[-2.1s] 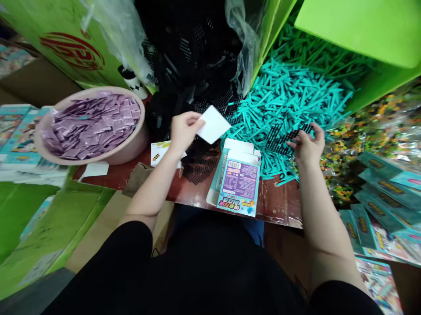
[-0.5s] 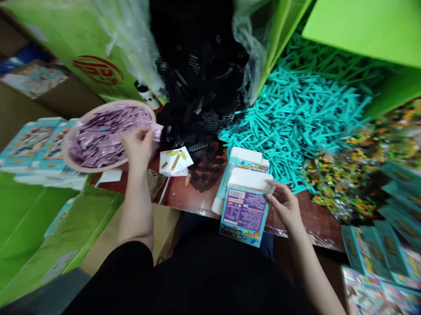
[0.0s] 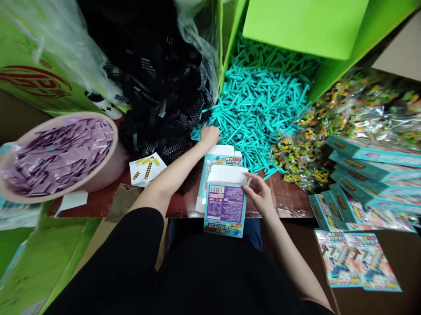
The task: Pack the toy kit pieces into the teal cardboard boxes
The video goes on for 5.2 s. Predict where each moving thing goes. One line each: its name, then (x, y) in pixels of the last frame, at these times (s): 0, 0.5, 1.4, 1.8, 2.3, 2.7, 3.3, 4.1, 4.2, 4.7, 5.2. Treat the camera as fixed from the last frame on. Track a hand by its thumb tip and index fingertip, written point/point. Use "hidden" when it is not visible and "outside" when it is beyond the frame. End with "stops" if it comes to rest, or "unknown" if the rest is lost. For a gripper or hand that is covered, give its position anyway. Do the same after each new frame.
clear bag of colorful beads: hidden hidden (286, 144) (253, 167) (260, 175) (280, 186) (273, 198) (279, 170) (252, 160) (239, 177) (232, 179)
left hand: (220, 137)/(217, 136) (230, 144)/(230, 127) (221, 187)/(219, 173) (233, 162)/(233, 156) (241, 162)/(239, 166) (240, 174)/(240, 176) (216, 177)/(217, 169) (222, 185)/(222, 184) (225, 189)/(225, 186) stops
right hand: (243, 187)/(245, 176) (245, 189)/(247, 177) (285, 147)/(289, 136) (260, 168)/(262, 160) (266, 176)/(266, 170) (287, 183)/(282, 173) (261, 189)/(272, 177) (285, 160)/(285, 162) (265, 150)/(265, 151) (240, 167)/(240, 169) (236, 173)/(236, 175)

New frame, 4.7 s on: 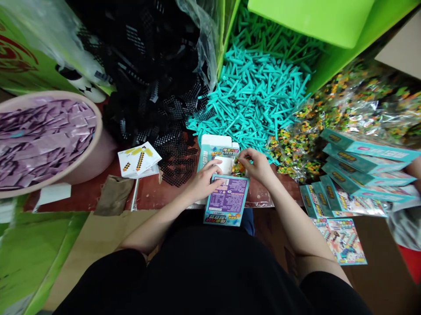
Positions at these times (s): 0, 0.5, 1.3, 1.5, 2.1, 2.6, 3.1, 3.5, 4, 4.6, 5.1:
teal toy box with purple label: (226, 196) (228, 199) (227, 200) (226, 200) (225, 197) (225, 207) (227, 208) (245, 211) (383, 141) (356, 135) (356, 135)
teal toy box with purple label: (216, 150) (216, 150) (216, 150) (216, 150) (216, 150) (216, 150) (216, 150) (216, 150) (222, 177) (224, 171) (224, 191)
left hand: (221, 179)/(220, 177) (224, 179)/(223, 178) (222, 179)/(220, 178) (221, 179)/(219, 178) (216, 182)/(215, 171) (220, 187)/(221, 186) (219, 190)/(221, 187) (233, 188)/(239, 174) (211, 177)/(208, 163) (210, 168)/(203, 151) (211, 178)/(215, 174)
right hand: (239, 157)/(240, 159) (235, 164)/(236, 166) (233, 179)/(238, 184) (239, 185)/(242, 187) (245, 183)/(241, 175) (245, 187)/(237, 184) (244, 189)/(235, 185) (264, 206)/(257, 188) (344, 140)/(355, 129) (243, 168)/(242, 160) (245, 174)/(254, 157)

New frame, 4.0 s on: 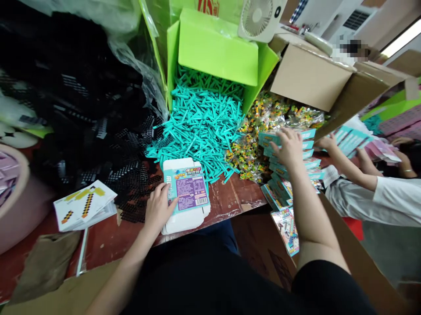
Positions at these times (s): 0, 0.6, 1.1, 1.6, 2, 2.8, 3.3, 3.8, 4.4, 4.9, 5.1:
teal toy box with purple label: (286, 137) (273, 136) stops
teal toy box with purple label: (186, 192) (185, 186) (188, 205) (190, 215) (190, 221) (200, 192) (204, 198) (184, 182) stops
white picture card: (84, 205) (84, 205) (84, 205) (84, 205) (84, 205) (84, 205) (84, 205) (84, 205) (76, 188) (81, 187) (106, 170)
black perforated plastic piece: hidden hidden hidden hidden hidden hidden hidden (121, 192) (134, 189) (186, 132) (210, 135)
left hand: (176, 196)/(171, 182) (171, 186)/(162, 171) (173, 196)/(179, 191) (177, 191)/(179, 189) (181, 194)/(181, 189) (177, 209)/(173, 188) (175, 163)/(172, 170) (59, 246)/(57, 239) (98, 192)/(104, 192) (95, 192)/(97, 192) (90, 167)/(96, 167)
right hand: (268, 140)/(272, 132) (202, 179)/(201, 172) (204, 183)/(211, 167) (199, 186)/(199, 186) (197, 192)/(194, 188) (216, 171)/(215, 165) (205, 193)/(202, 169) (165, 177)/(157, 166) (125, 181)/(130, 177) (197, 123)/(195, 124) (221, 126)/(221, 126)

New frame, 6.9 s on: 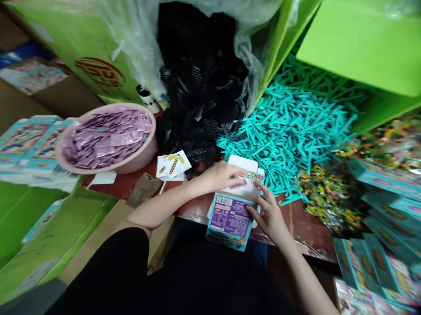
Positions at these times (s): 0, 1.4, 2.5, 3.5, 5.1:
teal toy box with purple label: (232, 215) (241, 225) (244, 221) (249, 223) (244, 224)
clear bag of colorful beads: hidden (329, 184) (274, 220) (267, 202) hidden
left hand: (241, 173)/(241, 174) (240, 205)/(239, 204) (238, 210)/(234, 194) (242, 216)/(238, 201) (236, 206)/(233, 207)
right hand: (249, 206)/(249, 204) (330, 186)/(335, 179) (273, 213)/(280, 219) (267, 202)/(270, 174) (261, 207)/(255, 206)

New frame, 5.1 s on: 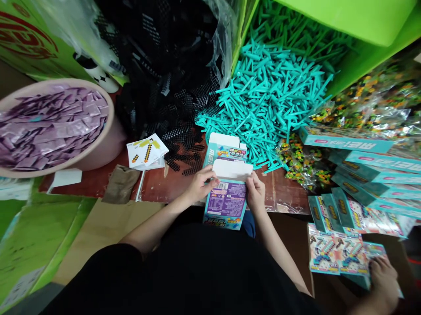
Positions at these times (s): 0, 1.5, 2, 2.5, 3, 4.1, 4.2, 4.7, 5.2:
teal toy box with purple label: (227, 197) outside (396, 129) (396, 129) (396, 129) (396, 129) (396, 129) (396, 129) hidden
teal toy box with purple label: (225, 152) (224, 172) (227, 168) (238, 175) (226, 186) (226, 206) (226, 205) (227, 205) (237, 198)
left hand: (221, 181)/(219, 183) (212, 169)/(214, 160) (216, 167)/(212, 151) (229, 176)/(222, 158) (220, 167)/(218, 153) (223, 176)/(224, 173) (223, 178)/(224, 174) (224, 168)/(225, 170) (225, 183)/(230, 152)
right hand: (246, 178)/(241, 178) (418, 153)/outside (238, 164)/(246, 154) (246, 173)/(265, 153) (246, 173)/(248, 158) (238, 182)/(234, 174) (241, 181)/(233, 173) (242, 174)/(234, 173) (252, 182)/(244, 165)

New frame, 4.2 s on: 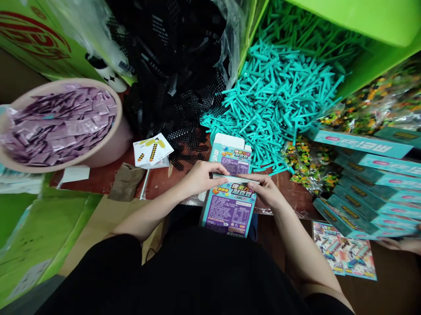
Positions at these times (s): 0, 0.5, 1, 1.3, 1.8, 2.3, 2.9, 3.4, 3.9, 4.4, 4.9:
teal toy box with purple label: (229, 207) (230, 207) (241, 200) (248, 163) (223, 176) (223, 176) (223, 176) (228, 185) (230, 190) (232, 190) (224, 194)
black perforated plastic piece: hidden hidden hidden hidden hidden (178, 155) (198, 118) (250, 122) (237, 157) hidden hidden
small purple sachet: hidden hidden hidden hidden hidden hidden hidden hidden hidden (82, 122) (205, 132)
left hand: (227, 180)/(227, 176) (228, 170)/(229, 172) (229, 185)/(235, 154) (205, 146)/(209, 144) (139, 174)/(134, 173) (161, 156)/(161, 149) (145, 140)/(149, 137) (224, 158)/(227, 156) (232, 173)/(227, 171) (95, 115)/(90, 112) (193, 126)/(191, 119)
right hand: (245, 183)/(237, 175) (246, 176)/(238, 175) (257, 185)/(248, 167) (264, 176)/(263, 172) (233, 206)/(228, 211) (180, 155)/(183, 151) (198, 108)/(202, 111) (258, 114)/(264, 108) (242, 153)/(237, 149) (248, 180)/(246, 178) (239, 182)/(237, 179)

